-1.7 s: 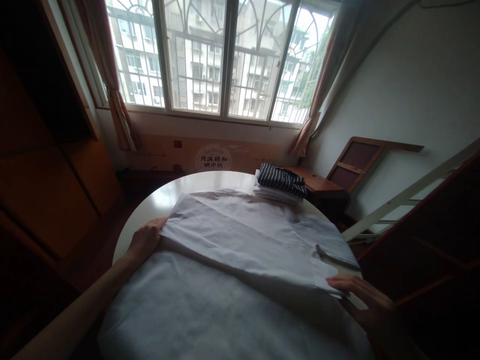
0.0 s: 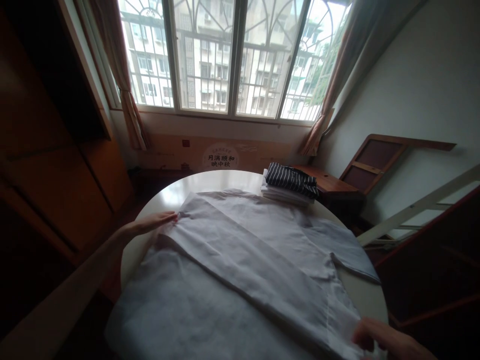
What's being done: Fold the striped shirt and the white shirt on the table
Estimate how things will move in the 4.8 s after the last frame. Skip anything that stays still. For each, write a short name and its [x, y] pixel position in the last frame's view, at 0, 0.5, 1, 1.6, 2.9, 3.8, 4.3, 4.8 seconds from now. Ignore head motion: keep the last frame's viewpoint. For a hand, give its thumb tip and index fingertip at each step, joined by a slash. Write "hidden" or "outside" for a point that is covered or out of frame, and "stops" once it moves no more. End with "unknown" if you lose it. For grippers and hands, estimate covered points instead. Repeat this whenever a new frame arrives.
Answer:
left hand: [176, 215]/[179, 219] [196, 218]/[196, 209] [186, 208]/[186, 201] [198, 201]/[196, 196] [195, 202]/[196, 204] [212, 224]/[214, 211] [212, 220]/[218, 220] [208, 212]/[211, 215]

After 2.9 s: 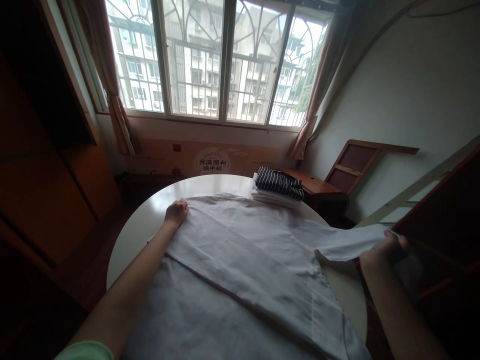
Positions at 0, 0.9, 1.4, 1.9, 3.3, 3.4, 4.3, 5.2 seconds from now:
left hand: [186, 207]/[187, 208] [203, 228]/[205, 215] [203, 224]/[208, 224] [198, 217]/[202, 219] [146, 273]/[158, 265] [143, 278]/[154, 267] [139, 304]/[148, 305] [153, 275]/[141, 289]
right hand: [372, 220]/[364, 215] [261, 272]/[254, 255] [262, 273]/[255, 255] [266, 271]/[260, 260] [312, 251]/[294, 240] [310, 251]/[294, 240] [313, 255]/[300, 240] [315, 257]/[295, 244]

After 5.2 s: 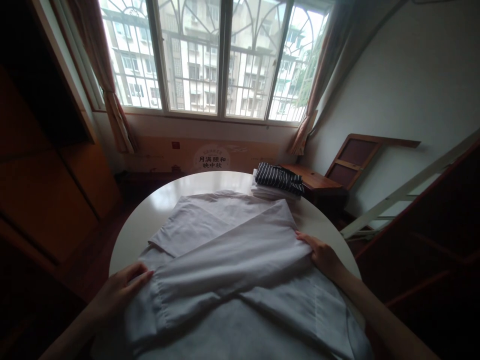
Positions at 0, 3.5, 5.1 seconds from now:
left hand: [154, 271]/[143, 284] [136, 292]/[125, 301] unknown
right hand: [315, 252]/[295, 239] [275, 207]/[276, 208] [313, 257]/[304, 242]

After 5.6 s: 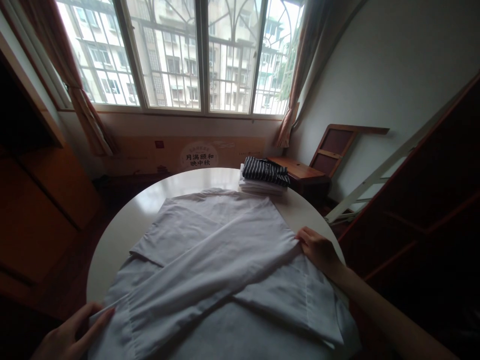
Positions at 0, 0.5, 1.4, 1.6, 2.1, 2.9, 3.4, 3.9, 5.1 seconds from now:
right hand: [302, 238]/[298, 242] [301, 256]/[294, 240] [243, 236]/[235, 223] [228, 263]/[221, 240] [239, 243]/[238, 244] [288, 201]/[289, 208] [276, 223]/[274, 216] [273, 226]/[269, 219] [226, 238]/[217, 231]

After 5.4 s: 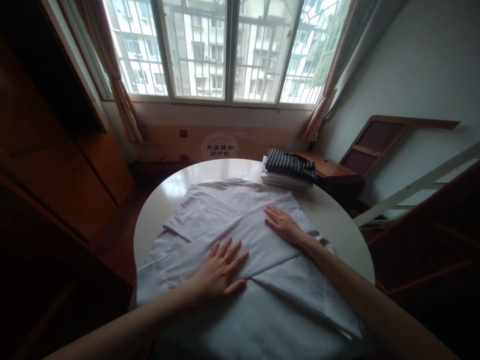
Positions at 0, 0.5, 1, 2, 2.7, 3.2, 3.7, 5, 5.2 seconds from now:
white shirt: [240, 255] [241, 256] [237, 259] [232, 248] [229, 250] [229, 248] [229, 244] [228, 232] [228, 232]
left hand: [244, 283]/[248, 253] [214, 283]/[221, 254] [222, 259]/[218, 236] [234, 227]/[230, 210] [247, 215]/[247, 201] [227, 193]/[223, 186] [226, 185]/[223, 177] [224, 182]/[223, 171] [224, 182]/[223, 170]
right hand: [265, 220]/[263, 209] [281, 217]/[279, 208] [302, 258]/[306, 248] [273, 232]/[270, 219] [287, 237]/[291, 226] [288, 237]/[290, 226] [288, 236]/[290, 226] [246, 189]/[244, 187] [246, 189]/[244, 186]

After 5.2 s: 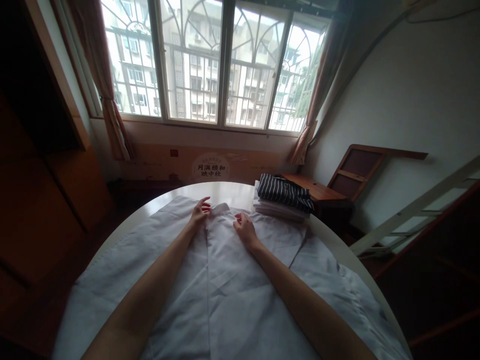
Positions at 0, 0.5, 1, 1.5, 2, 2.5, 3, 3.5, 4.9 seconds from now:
left hand: [210, 212]/[209, 198] [213, 214]/[217, 204] [222, 211]/[219, 211] [218, 213]/[219, 213] [221, 214]/[222, 214] [222, 214]/[223, 214] [229, 224]/[229, 218] [214, 211]/[211, 203] [204, 207]/[207, 202]
right hand: [236, 222]/[234, 218] [235, 222]/[232, 213] [231, 225]/[226, 217] [234, 221]/[229, 212] [229, 223]/[226, 223] [225, 224]/[220, 225] [232, 219]/[227, 212] [230, 226]/[224, 221] [226, 229]/[223, 230]

